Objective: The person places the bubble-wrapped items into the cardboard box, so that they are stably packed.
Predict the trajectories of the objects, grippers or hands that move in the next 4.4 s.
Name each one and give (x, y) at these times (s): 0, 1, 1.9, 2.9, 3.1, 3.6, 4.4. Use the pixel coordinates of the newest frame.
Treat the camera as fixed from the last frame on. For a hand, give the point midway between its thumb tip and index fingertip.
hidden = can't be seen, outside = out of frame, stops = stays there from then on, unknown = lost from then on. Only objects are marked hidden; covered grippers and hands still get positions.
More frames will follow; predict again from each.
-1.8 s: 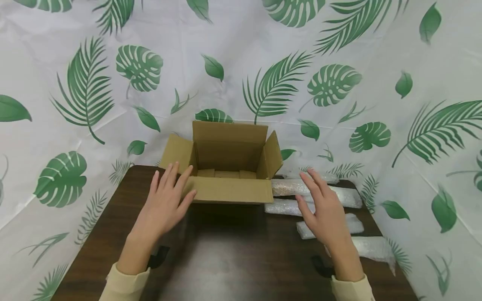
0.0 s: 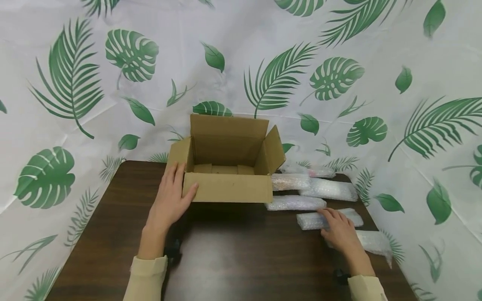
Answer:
bubble-wrapped blue item: (329, 219) (319, 212) (318, 188) (242, 151) (227, 149) (216, 158) (225, 170)
right hand: (322, 221) (321, 214) (317, 188) (250, 151) (236, 149) (221, 159) (223, 158)

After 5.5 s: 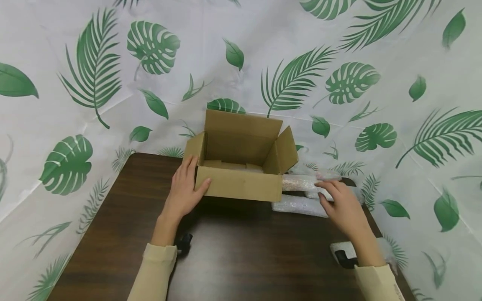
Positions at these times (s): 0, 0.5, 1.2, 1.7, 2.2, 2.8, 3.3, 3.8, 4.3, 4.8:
bubble-wrapped white item with loose tail: (360, 253) (360, 253) (362, 254) (353, 243) (348, 223) (334, 188) (331, 139) (292, 125) (255, 126) (240, 146)
right hand: (319, 191) (355, 231) (366, 253) (358, 245) (354, 225) (340, 190) (335, 142) (296, 124) (259, 127) (244, 143)

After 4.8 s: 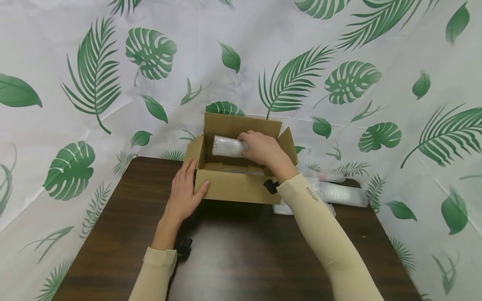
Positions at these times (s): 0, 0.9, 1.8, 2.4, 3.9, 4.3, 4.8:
bubble-wrapped white item with loose tail: (238, 148) (234, 166) stops
bubble-wrapped lilac item: (286, 209) (286, 209) (286, 209) (286, 209) (297, 209) (298, 210) (314, 195)
right hand: (242, 146) (250, 151) (294, 162) (303, 192) (304, 212) (308, 213) (320, 201)

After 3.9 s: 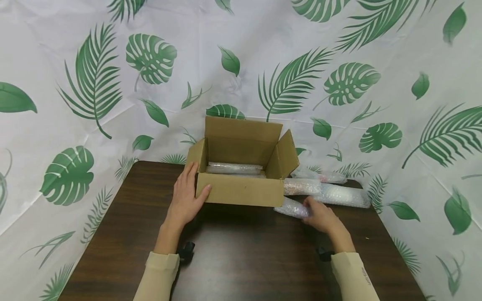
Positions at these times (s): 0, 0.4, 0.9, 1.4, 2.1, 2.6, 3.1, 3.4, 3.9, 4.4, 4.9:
bubble-wrapped lilac item: (298, 211) (300, 211) (315, 195) (328, 173) (315, 138) (265, 127) (234, 141) (229, 156) (228, 170) (229, 171) (233, 172)
right hand: (306, 214) (310, 215) (322, 202) (334, 180) (328, 145) (283, 130) (246, 143) (237, 155) (234, 169) (235, 173) (240, 163)

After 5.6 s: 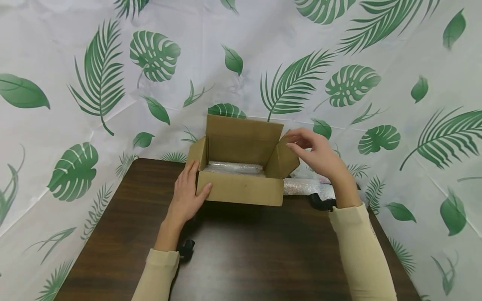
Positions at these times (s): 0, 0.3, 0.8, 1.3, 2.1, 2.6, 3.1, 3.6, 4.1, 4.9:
bubble-wrapped orange item: (301, 186) (301, 186) (301, 186) (300, 187) (298, 187) (296, 185) (300, 175) (310, 165) (318, 148) (270, 126)
right hand: (289, 142) (306, 148) (292, 178) (288, 187) (283, 188) (287, 185) (299, 171) (310, 159) (320, 145) (280, 125)

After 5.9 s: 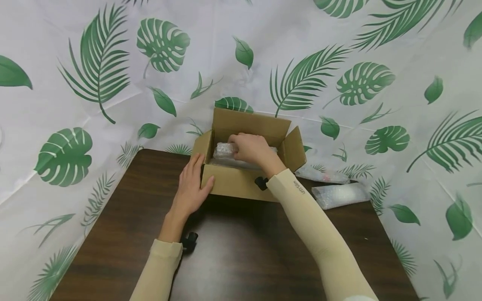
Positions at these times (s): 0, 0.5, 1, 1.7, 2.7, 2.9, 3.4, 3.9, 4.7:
bubble-wrapped orange item: (240, 151) (235, 151) (240, 163) stops
right hand: (233, 149) (232, 148) (241, 148) (274, 146) (337, 182) (340, 189) (343, 193) (343, 196) (346, 193)

